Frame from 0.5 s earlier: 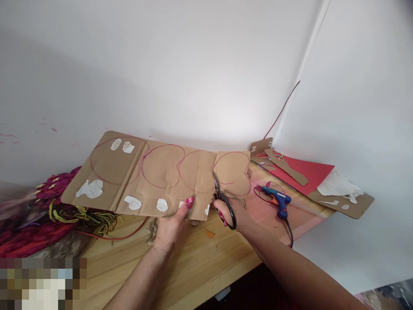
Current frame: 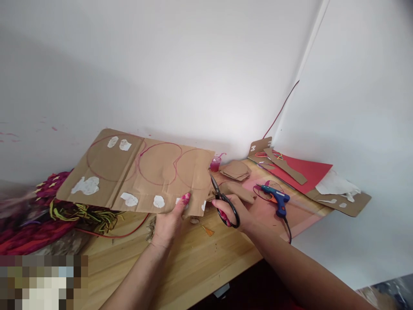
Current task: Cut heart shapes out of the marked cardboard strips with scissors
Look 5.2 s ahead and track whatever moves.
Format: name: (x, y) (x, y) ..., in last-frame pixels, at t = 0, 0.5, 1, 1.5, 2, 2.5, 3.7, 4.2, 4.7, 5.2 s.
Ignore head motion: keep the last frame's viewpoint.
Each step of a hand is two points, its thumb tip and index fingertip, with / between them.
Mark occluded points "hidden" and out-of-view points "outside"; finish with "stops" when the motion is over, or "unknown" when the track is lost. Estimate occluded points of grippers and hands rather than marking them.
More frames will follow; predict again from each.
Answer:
cardboard strip with heart outlines: (141, 174) (97, 183) (97, 183) (93, 182) (98, 182) (122, 174) (156, 172) (162, 169) (196, 180) (192, 167)
black-handled scissors: (222, 200) (249, 191) (222, 210) (242, 192) (248, 197) (236, 185) (231, 186) (239, 188) (247, 190) (236, 187)
cardboard heart cutout: (237, 192) (244, 197) (246, 194) (241, 193) (224, 185) stops
left hand: (185, 194)/(178, 185) (171, 184)/(156, 175) (168, 182)/(153, 175) (165, 180)/(150, 174) (170, 184)/(158, 176) (179, 188)/(176, 184) (163, 183)/(159, 179) (169, 184)/(163, 180) (180, 189)/(179, 186) (168, 181)/(171, 188)
right hand: (211, 201)/(221, 212) (235, 199)/(248, 202) (228, 213)/(226, 211) (245, 200)/(250, 201) (246, 204)/(252, 205) (224, 190)/(229, 192) (220, 186)/(224, 195) (230, 188)/(236, 200) (232, 198)/(235, 198) (217, 189)/(220, 193)

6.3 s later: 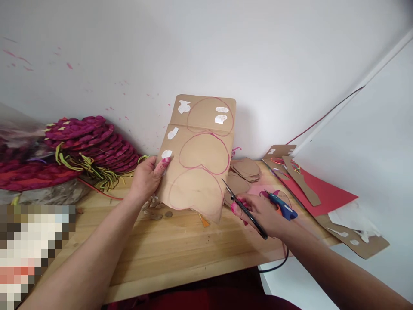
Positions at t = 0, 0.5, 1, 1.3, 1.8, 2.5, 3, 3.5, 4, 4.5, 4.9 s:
cardboard strip with heart outlines: (197, 155) (196, 156) (198, 157) (198, 157) (199, 150) (204, 162) (203, 161) (200, 164) (200, 168) stops
black-handled scissors: (241, 206) (240, 205) (240, 205) (239, 206) (237, 209) (236, 211) (235, 212) (249, 218) (240, 216) stops
right hand: (228, 210)/(243, 214) (227, 209)/(243, 214) (227, 207)/(245, 217) (227, 206)/(246, 217) (224, 211)/(244, 218) (224, 216)/(246, 221) (221, 219)/(245, 222) (239, 226)/(257, 227) (229, 220)/(244, 223) (228, 222)/(247, 224) (225, 220)/(247, 223)

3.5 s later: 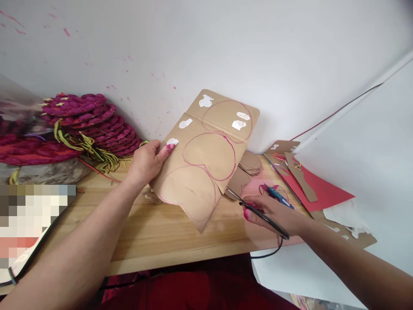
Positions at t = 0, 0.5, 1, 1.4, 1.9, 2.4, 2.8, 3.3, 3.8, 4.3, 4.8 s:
black-handled scissors: (250, 208) (241, 206) (241, 206) (239, 204) (235, 199) (238, 200) (234, 197) stops
left hand: (173, 145)/(161, 156) (174, 147)/(160, 157) (175, 148)/(162, 158) (174, 148)/(162, 158) (173, 149)/(163, 158) (169, 145)/(157, 155) (176, 149)/(165, 159) (178, 151)/(166, 160) stops
right hand: (240, 215)/(257, 218) (230, 209)/(244, 213) (229, 211)/(247, 214) (226, 209)/(247, 213) (225, 204)/(244, 206) (229, 206)/(246, 208) (221, 202)/(235, 212) (220, 197)/(238, 212) (219, 194)/(240, 209) (220, 199)/(239, 209) (220, 198)/(242, 209)

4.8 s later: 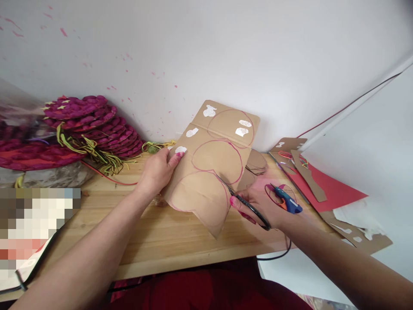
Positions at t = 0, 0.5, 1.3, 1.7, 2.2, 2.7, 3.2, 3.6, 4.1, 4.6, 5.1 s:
cardboard strip with heart outlines: (211, 160) (210, 160) (211, 161) (213, 159) (214, 159) (214, 159) (216, 163) (220, 167) (218, 165) (221, 165) (222, 165)
black-handled scissors: (240, 199) (239, 197) (241, 196) (245, 195) (243, 197) (243, 199) (246, 203) (250, 204) (247, 202) (248, 205) (250, 206)
left hand: (182, 153)/(170, 163) (181, 152)/(172, 163) (182, 153)/(172, 164) (182, 154)/(174, 165) (183, 154)/(174, 164) (183, 154)/(174, 164) (186, 157)/(178, 164) (189, 159)/(180, 167) (187, 157)/(179, 165) (190, 160)/(182, 167) (192, 160)/(183, 167)
right hand: (225, 201)/(248, 211) (226, 201)/(247, 211) (225, 201)/(253, 212) (229, 196)/(257, 214) (229, 200)/(252, 213) (228, 203)/(253, 214) (228, 207)/(253, 220) (228, 211)/(257, 221) (226, 205)/(255, 220) (231, 206)/(252, 220) (231, 209)/(256, 221)

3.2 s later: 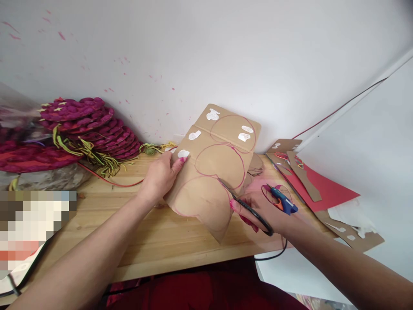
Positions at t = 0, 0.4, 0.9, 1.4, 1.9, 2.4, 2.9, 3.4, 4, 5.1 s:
cardboard strip with heart outlines: (213, 164) (217, 168) (215, 166) (218, 166) (219, 166) (220, 168) (219, 165) (202, 166) (178, 136) (191, 146)
black-handled scissors: (243, 203) (246, 204) (243, 202) (244, 205) (246, 206) (245, 206) (243, 203) (254, 198) (244, 201) (242, 207)
left hand: (184, 158)/(175, 165) (187, 160)/(178, 169) (185, 158)/(177, 166) (187, 161)/(179, 168) (189, 162)/(181, 168) (189, 163)/(181, 168) (191, 161)/(181, 170) (180, 152)/(181, 154) (168, 140)/(166, 146) (177, 149)/(174, 152)
right hand: (225, 207)/(249, 220) (224, 211)/(253, 221) (222, 205)/(251, 220) (227, 206)/(248, 220) (227, 209)/(252, 220) (229, 209)/(250, 222) (230, 206)/(250, 218) (249, 210)/(264, 208) (230, 207)/(243, 211) (228, 210)/(246, 215)

